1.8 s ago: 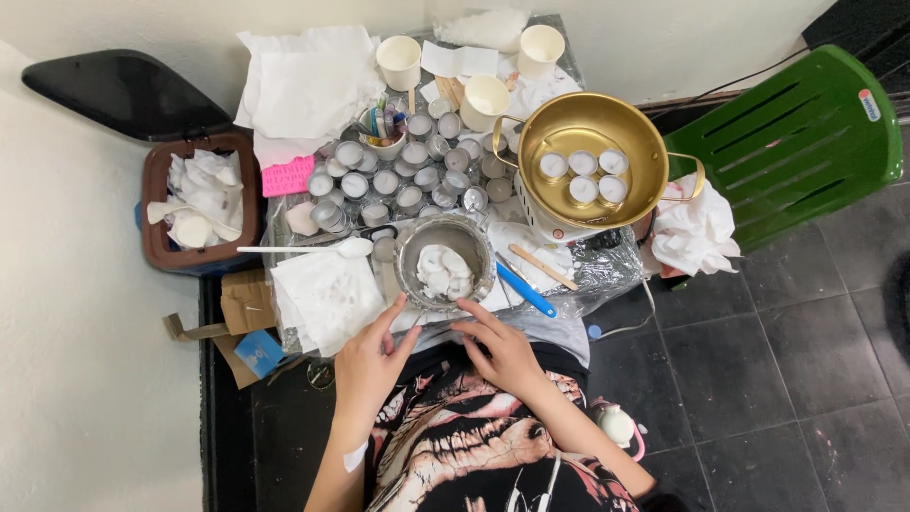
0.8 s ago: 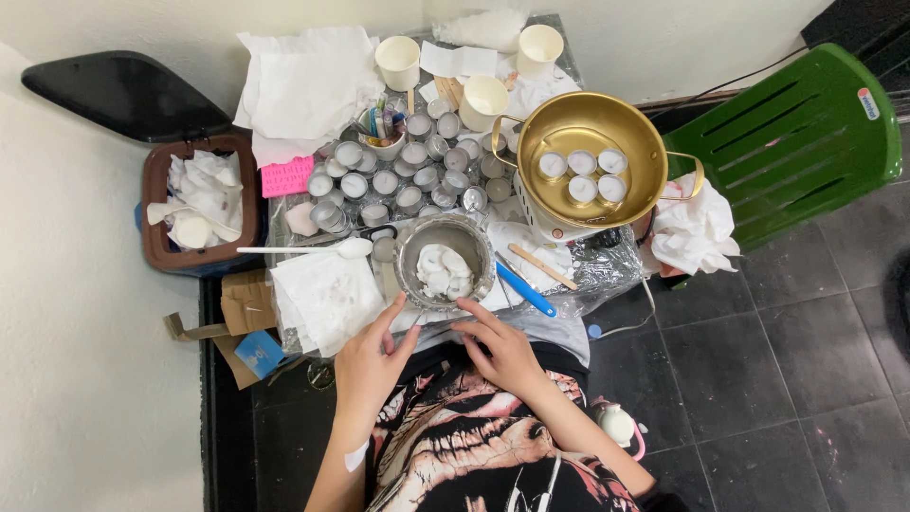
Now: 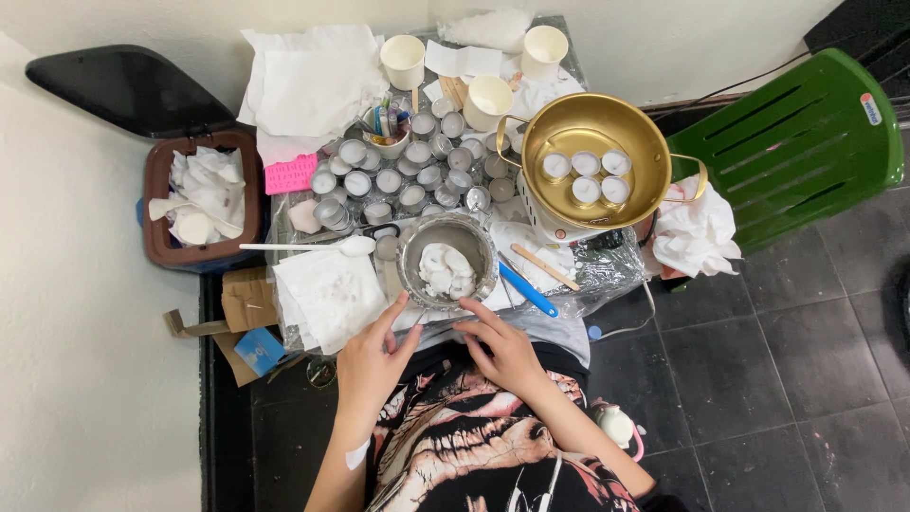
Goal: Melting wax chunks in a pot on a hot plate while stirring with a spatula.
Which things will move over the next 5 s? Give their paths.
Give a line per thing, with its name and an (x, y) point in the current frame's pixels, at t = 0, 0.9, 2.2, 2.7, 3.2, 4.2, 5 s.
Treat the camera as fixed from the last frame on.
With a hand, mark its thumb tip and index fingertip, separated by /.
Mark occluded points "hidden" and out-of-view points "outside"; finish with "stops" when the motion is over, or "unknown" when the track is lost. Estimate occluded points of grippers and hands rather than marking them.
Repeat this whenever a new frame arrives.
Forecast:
blue silicone spatula: (525, 287) (525, 287) (525, 287) (525, 287) (517, 285) (503, 293) (540, 269)
left hand: (419, 331)/(405, 293) (418, 331)/(404, 292) (417, 330)/(405, 292) (418, 331)/(404, 292) (416, 330)/(402, 292) (409, 342)/(397, 325) (426, 349)/(420, 321)
right hand: (468, 339)/(459, 326) (468, 339)/(459, 327) (468, 339)/(459, 325) (468, 339)/(459, 327) (537, 303)/(541, 291) (528, 293)/(534, 287) (570, 288)/(572, 280)

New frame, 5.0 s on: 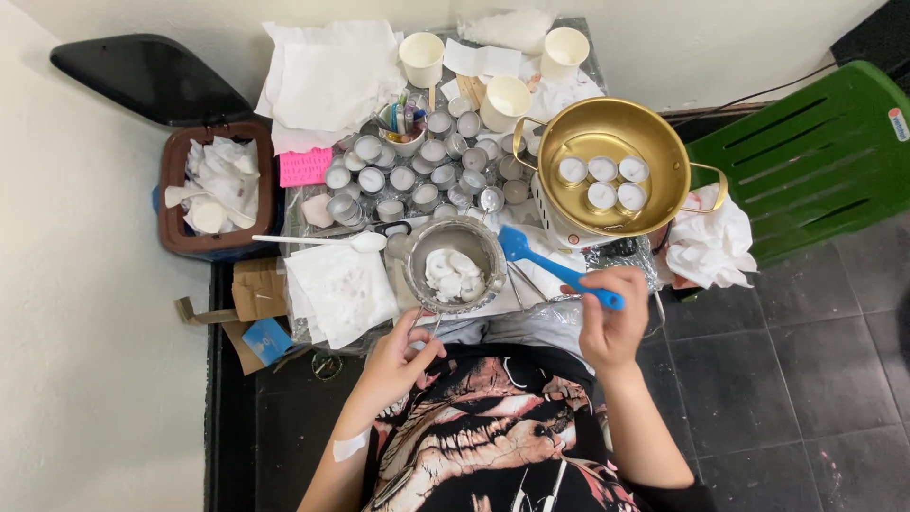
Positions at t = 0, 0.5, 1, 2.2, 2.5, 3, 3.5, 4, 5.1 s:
steel melting pot with wire handle: (455, 266) (472, 278) (473, 278) (490, 278) (494, 279) (488, 277) (495, 278) stops
blue silicone spatula: (557, 269) (528, 290) (540, 290) (553, 292) (541, 304) (522, 279) (548, 295) (561, 299) (544, 305)
left hand: (438, 344)/(432, 316) (453, 360)/(448, 327) (454, 355)/(448, 333) (458, 348)/(449, 326) (459, 349)/(450, 326) (456, 347)/(447, 325) (457, 345)/(445, 322) (467, 343)/(454, 329) (468, 339)/(453, 333)
right hand: (587, 288)/(589, 281) (555, 306)/(551, 298) (572, 314)/(565, 309) (601, 295)/(596, 292) (573, 362)/(571, 334) (521, 293)/(519, 280) (572, 336)/(564, 315) (582, 325)/(591, 322) (562, 338)/(570, 333)

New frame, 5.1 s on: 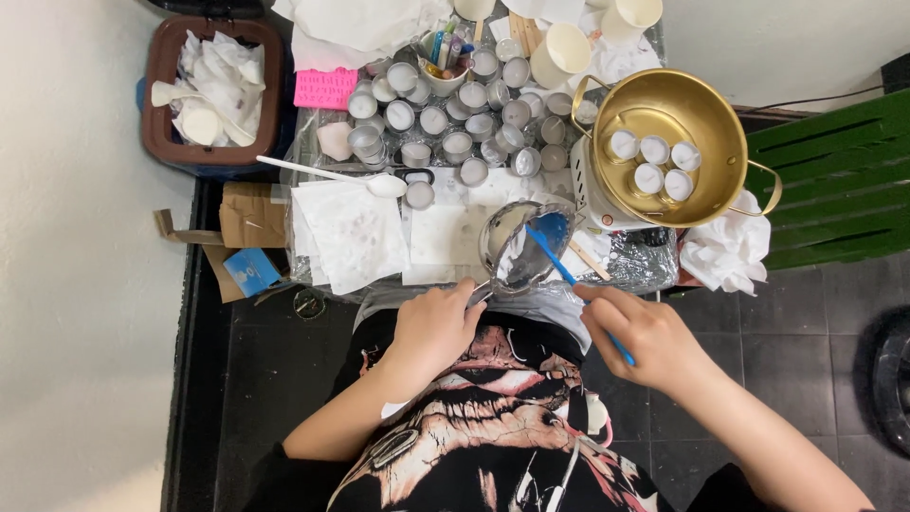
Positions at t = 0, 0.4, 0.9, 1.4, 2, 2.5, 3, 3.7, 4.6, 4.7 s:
steel melting pot with wire handle: (528, 246) (530, 249) (524, 245) (529, 248) (526, 246) (522, 244) (501, 238) (490, 234) (491, 224) (494, 235)
blue silicone spatula: (573, 284) (582, 286) (597, 271) (581, 296) (586, 285) (575, 291) (574, 294) (526, 279) (515, 282) (526, 287)
left hand: (482, 306)/(465, 297) (481, 304)/(465, 300) (479, 307)/(463, 297) (483, 304)/(457, 301) (480, 304)/(457, 297) (480, 302)/(453, 307) (461, 295)/(436, 295) stops
right hand: (587, 323)/(598, 318) (602, 304)/(603, 303) (610, 299)/(619, 300) (588, 334)/(594, 334) (606, 289)/(598, 291) (582, 319)/(599, 322) (596, 302)/(596, 308) (548, 266)/(552, 287) (549, 289)/(524, 295) (560, 291)/(534, 296)

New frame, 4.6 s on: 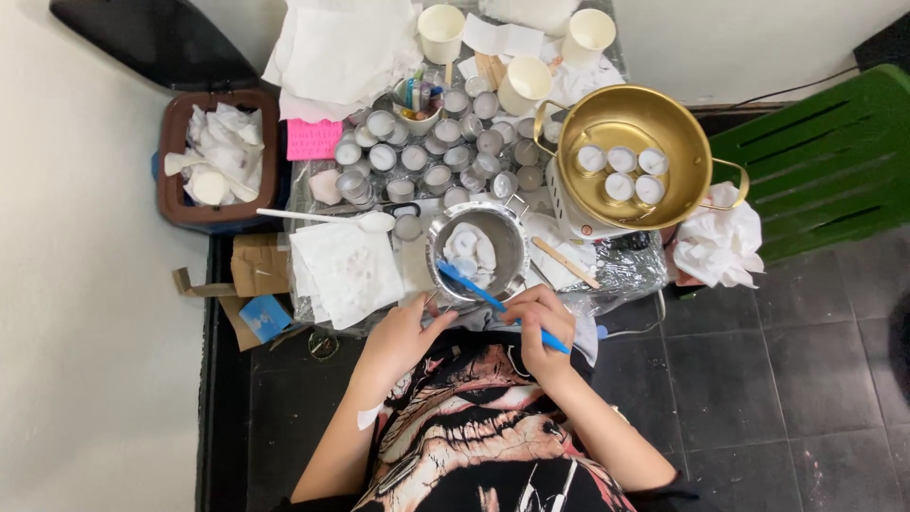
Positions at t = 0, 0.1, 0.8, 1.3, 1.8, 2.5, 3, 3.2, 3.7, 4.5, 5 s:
blue silicone spatula: (499, 304) (512, 308) (523, 292) (541, 314) (500, 313) (517, 314) (539, 278) (530, 284) (537, 289) (546, 315) (555, 320)
right hand: (530, 307)/(511, 315) (540, 308)/(520, 316) (551, 285)/(529, 300) (536, 293)/(531, 314) (490, 311)/(500, 317) (513, 306)/(521, 318) (545, 295)/(552, 280) (541, 301)/(548, 293) (561, 294)/(561, 294) (556, 340)/(566, 333) (572, 339)/(580, 334)

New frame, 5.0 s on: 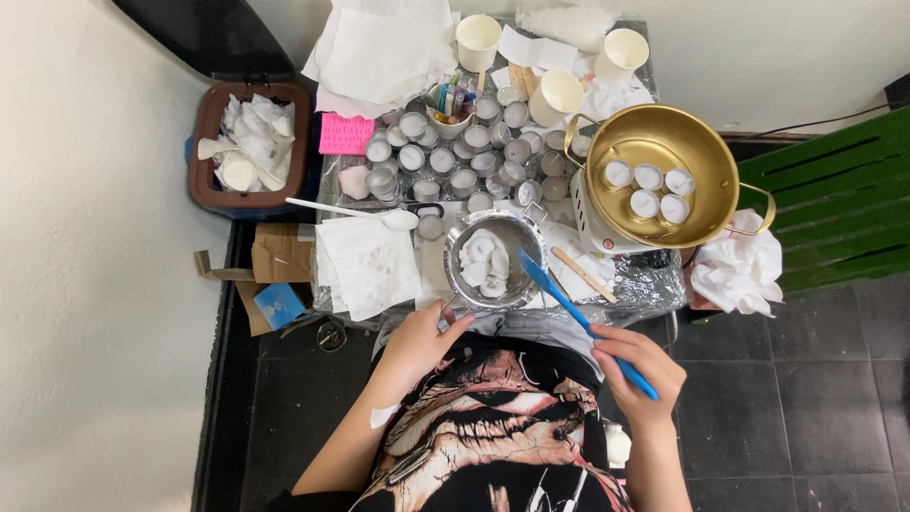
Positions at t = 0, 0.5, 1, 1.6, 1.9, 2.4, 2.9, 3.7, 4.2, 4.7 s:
steel melting pot with wire handle: (495, 257) (489, 258) (448, 260) (431, 254) (434, 251) (438, 258) stops
blue silicone spatula: (584, 321) (582, 326) (584, 306) (535, 272) stops
gold two-handled pot with tealights: (661, 176) (661, 176) (661, 176) (661, 176) (661, 176) (661, 176) (661, 176) (658, 174) (657, 143) outside
left hand: (471, 320)/(450, 328) (471, 320)/(450, 326) (413, 312)/(421, 319) (403, 312)/(411, 317) (411, 311)/(419, 314) (423, 309)/(422, 309) (472, 251)/(478, 241) (559, 130)/(546, 133) (544, 101)/(539, 104) outside
right hand: (594, 345)/(603, 340) (599, 346)/(605, 342) (658, 321)/(634, 326) (584, 270)/(577, 268) (581, 280)/(607, 287) (621, 286)/(633, 292) (736, 282)/(726, 279) (760, 206)/(742, 223) (768, 179)/(754, 198) (561, 33)/(562, 58)

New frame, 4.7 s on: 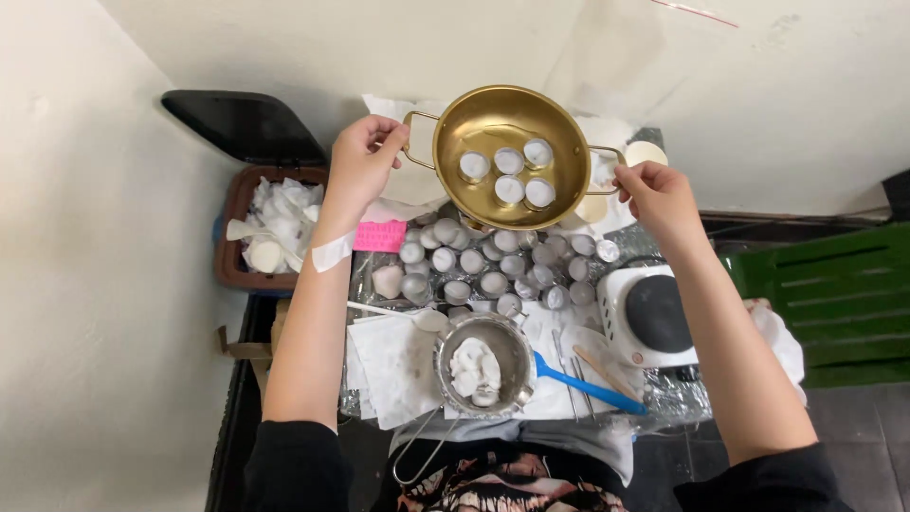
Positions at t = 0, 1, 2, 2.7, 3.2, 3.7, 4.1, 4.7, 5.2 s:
steel melting pot with wire handle: (483, 364) (483, 364) (609, 295) (724, 312) (738, 325) stops
blue silicone spatula: (586, 387) (586, 387) (586, 387) (586, 387) (586, 387) (586, 387) (579, 368) (665, 443) (822, 429)
gold two-handled pot with tealights: (510, 156) (391, 118) (479, 187) stops
left hand: (407, 130)/(405, 133) (317, 135)/(321, 140) (592, 405)/(582, 374) (683, 378)/(678, 355) (640, 392)/(630, 347) (562, 402)/(551, 372) (545, 420)/(528, 369) (533, 416)/(517, 364) (586, 364)/(584, 345)
right hand: (620, 167)/(619, 187) (463, 116)/(476, 112) (770, 430)/(774, 423) (724, 387)/(725, 392) (715, 392)/(736, 390) (725, 403)/(757, 400) (667, 434)/(683, 421) (743, 487)/(756, 484) outside

